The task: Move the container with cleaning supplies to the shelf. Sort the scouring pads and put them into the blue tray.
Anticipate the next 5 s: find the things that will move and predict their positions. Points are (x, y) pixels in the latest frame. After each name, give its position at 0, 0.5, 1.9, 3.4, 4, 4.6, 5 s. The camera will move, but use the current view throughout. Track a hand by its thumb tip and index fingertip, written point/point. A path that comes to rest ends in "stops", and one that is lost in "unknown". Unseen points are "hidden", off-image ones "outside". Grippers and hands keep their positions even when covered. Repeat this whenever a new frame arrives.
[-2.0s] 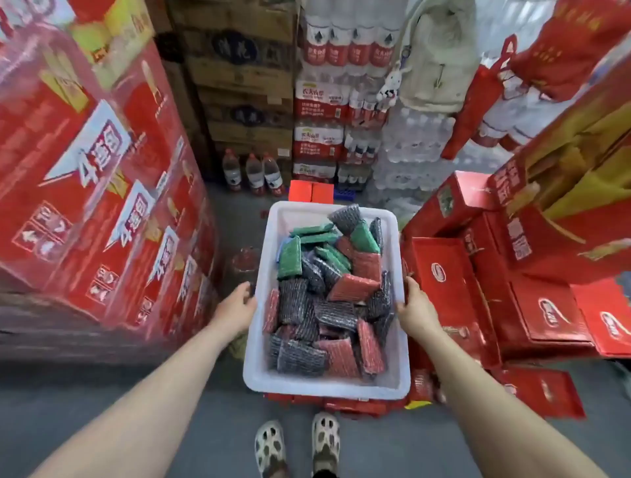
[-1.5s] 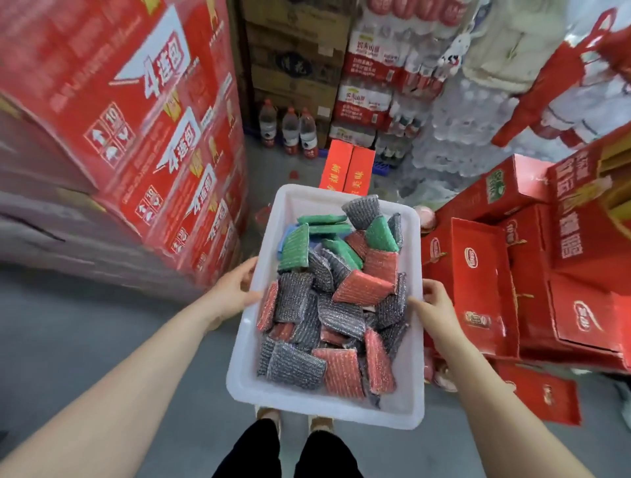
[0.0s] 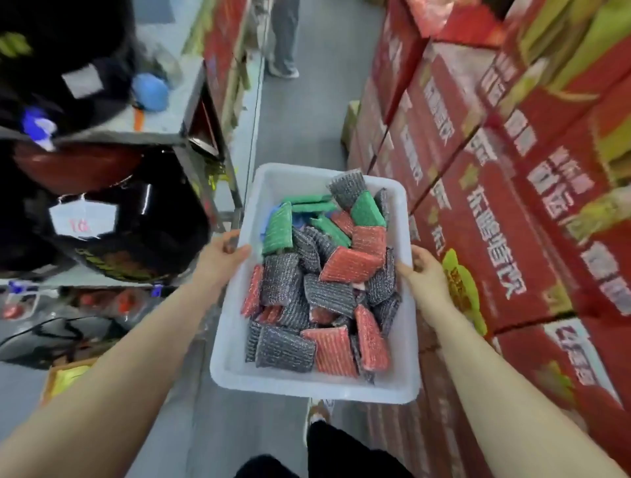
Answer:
white plastic bin: (317, 283) (319, 124) outside outside stops
red scouring pad: (350, 266) (338, 106) outside outside outside outside outside
green scouring pad: (278, 229) (277, 99) outside outside outside outside outside
left hand: (247, 246)/(241, 233) (259, 100)/(249, 95) outside outside outside outside outside
right hand: (398, 264)/(402, 248) (372, 103)/(375, 95) outside outside outside outside outside

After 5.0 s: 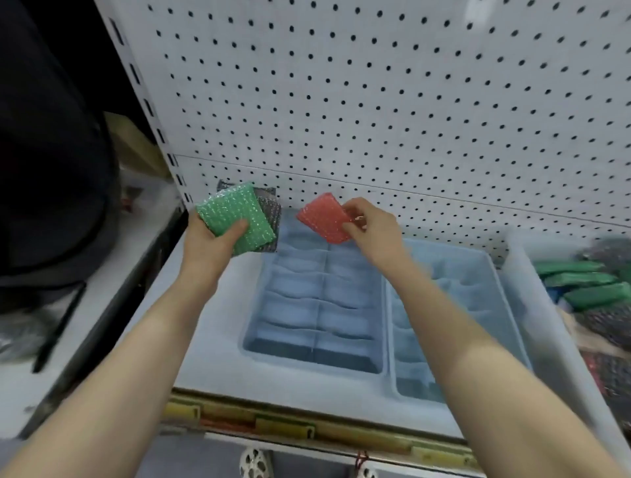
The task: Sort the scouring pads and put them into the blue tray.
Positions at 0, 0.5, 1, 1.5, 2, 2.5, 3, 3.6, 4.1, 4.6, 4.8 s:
red scouring pad: (325, 218) (299, 231) (295, 224) (291, 217) stops
green scouring pad: (237, 219) (237, 220) (269, 232) (222, 221) (243, 221) (232, 223) (233, 229) (247, 231) (302, 241) (288, 251) (293, 249)
gray scouring pad: (264, 215) (265, 214) (302, 222) (296, 221) hidden hidden hidden hidden (288, 223) stops
gray scouring pad: hidden hidden (290, 258) (255, 226) (278, 228) (295, 226) (290, 231) (287, 228) stops
left hand: (245, 222)/(224, 206) (239, 218)/(221, 201) (269, 231)/(259, 207) (227, 218)/(210, 205) (241, 217)/(226, 206) (230, 215)/(220, 206) (225, 223)/(217, 216) (237, 224)/(230, 215) (259, 260)/(256, 240) (258, 267)/(254, 246) (260, 266)/(255, 241)
right hand: (345, 226)/(343, 212) (315, 229)/(312, 223) (300, 201)/(292, 206) (309, 218)/(304, 209) (293, 198)/(287, 200) (303, 221)/(304, 200) (304, 228)/(301, 217) (287, 214)/(283, 216) (311, 238)/(308, 224) (301, 251)/(293, 234) (311, 247)/(302, 225)

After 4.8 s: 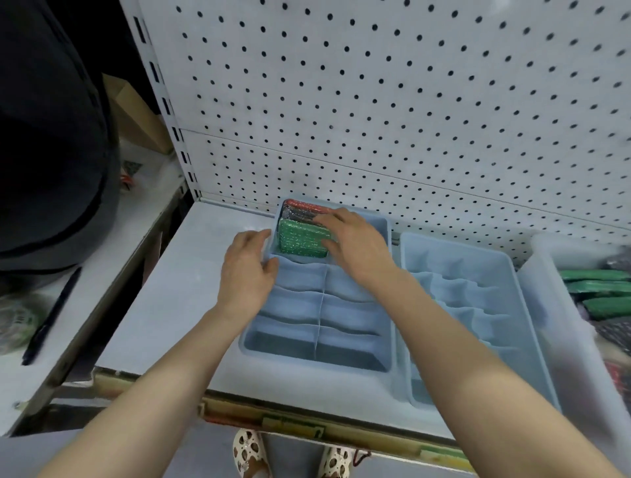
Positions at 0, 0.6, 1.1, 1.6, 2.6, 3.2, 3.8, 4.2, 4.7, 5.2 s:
green scouring pad: hidden hidden hidden outside (510, 301) (304, 237) (297, 235) (295, 234) stops
gray scouring pad: hidden hidden outside outside (439, 293) (247, 258) (256, 248) (286, 248) (296, 245) (291, 247)
green scouring pad: hidden hidden outside outside (449, 283) (209, 252) (216, 236) (241, 244) (220, 241) (226, 240)
green scouring pad: hidden hidden hidden hidden (393, 278) (202, 264) (211, 253) (236, 260) (222, 263) (228, 260)
left hand: (271, 258)/(267, 230) (533, 290)/(542, 267) (600, 286)/(592, 273) outside/(617, 258) (436, 287)/(393, 255) (224, 254)/(202, 246) (234, 243)/(211, 235) (234, 240)/(223, 236) (210, 241)/(201, 230) (218, 236)/(209, 228)
right hand: (327, 240)/(318, 216) outside outside outside (520, 301)/(515, 304) (318, 238)/(320, 217) (309, 235)/(308, 232) (295, 244)/(292, 240) (328, 245)/(316, 240) (322, 257)/(309, 254)

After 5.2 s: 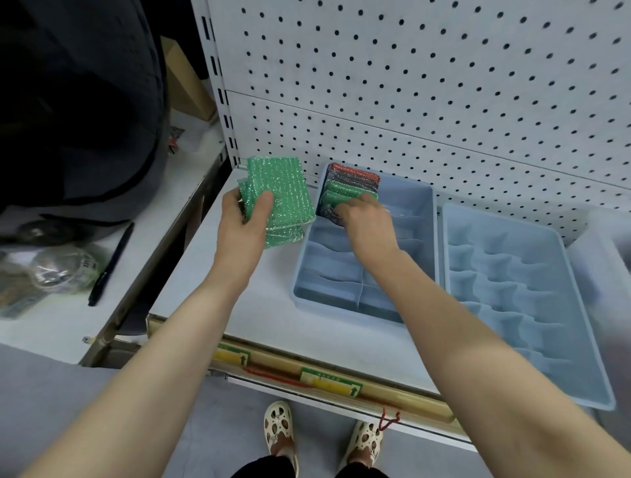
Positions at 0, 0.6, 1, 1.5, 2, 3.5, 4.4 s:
green scouring pad: (281, 192) (341, 197) (336, 218) (333, 214) stops
green scouring pad: (274, 219) (291, 203) (277, 204) (300, 202) (359, 208) (322, 217) (322, 217)
green scouring pad: hidden (280, 220) (268, 224) (290, 224) (288, 213) (327, 227) (312, 225)
left hand: (268, 193)/(257, 187) (277, 198)/(271, 188) (261, 202)/(255, 193) (288, 198)/(282, 185) (270, 202)/(271, 192) (295, 237)/(295, 218) (380, 242)/(388, 217)
right hand: (362, 224)/(348, 221) (354, 202)/(358, 195) (346, 213)/(345, 200) (309, 199)/(322, 209) (369, 210)/(375, 193) (374, 249)/(353, 230) (579, 281)/(578, 259)

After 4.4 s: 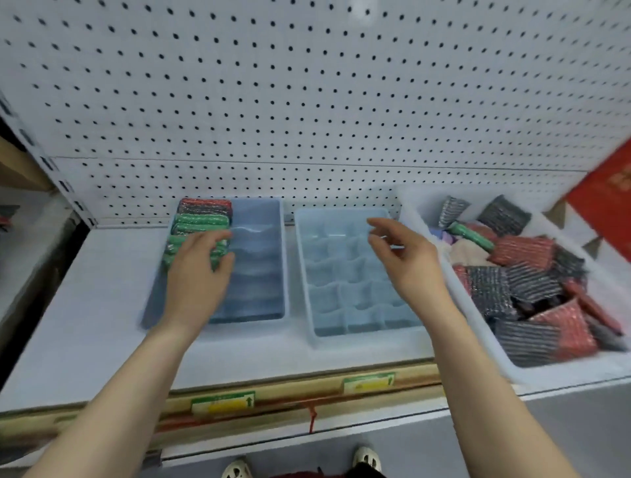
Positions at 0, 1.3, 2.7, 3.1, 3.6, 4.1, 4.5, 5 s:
red scouring pad: hidden hidden (473, 280) (360, 214) (188, 271) (179, 270) stops
red scouring pad: hidden hidden (427, 238) (280, 236) (101, 250) (148, 259) (103, 242) (119, 248)
gray scouring pad: hidden hidden (448, 213) (290, 204) (100, 219) (176, 230) (189, 265) (182, 279)
gray scouring pad: hidden (552, 245) hidden hidden (88, 283) (78, 276) (70, 270) (79, 274)
left hand: (228, 255)/(230, 232) (525, 220)/(495, 220) (418, 237)/(407, 223) (270, 241)/(250, 227) (91, 259)/(62, 256) (129, 262)/(121, 241) (96, 247)/(66, 235) (109, 253)/(85, 240)
right hand: (371, 238)/(366, 223) (546, 240)/(548, 230) (473, 270)/(468, 267) (363, 219)/(363, 204) (208, 271)/(203, 255) (183, 229)/(183, 220) (205, 262)/(200, 240) (195, 274)/(199, 264)

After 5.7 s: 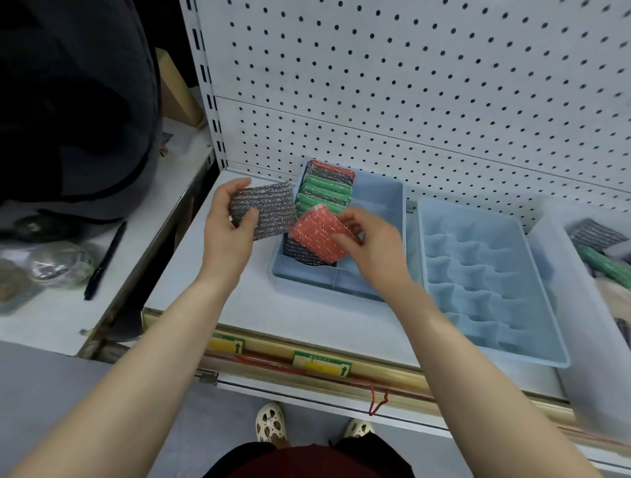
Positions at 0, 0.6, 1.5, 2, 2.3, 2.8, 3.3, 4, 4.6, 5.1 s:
red scouring pad: (321, 234) (302, 252) (308, 246) stops
gray scouring pad: (264, 210) (257, 217) (305, 266) (306, 265) (306, 265) (306, 265) (306, 265) (306, 265) hidden hidden
bunch of red and green scouring pads: hidden hidden hidden hidden hidden outside (620, 273) (624, 228) (366, 213) (226, 216)
gray scouring pad: outside outside outside outside outside outside (620, 251) outside (438, 237) (306, 265)
left hand: (253, 211)/(249, 182) (243, 216)/(230, 191) (278, 262)/(279, 236) (287, 254)/(294, 231) (415, 239)/(428, 217) (629, 270)/outside (609, 268)/(609, 250) (630, 228)/(590, 202) (368, 216)/(346, 196) (230, 218)/(176, 209)
right hand: (333, 235)/(338, 220) (320, 250)/(315, 251) (316, 269)/(316, 253) (360, 250)/(358, 242) (570, 256)/(574, 238) outside outside outside (464, 247)/(472, 238) (339, 271)/(326, 254)

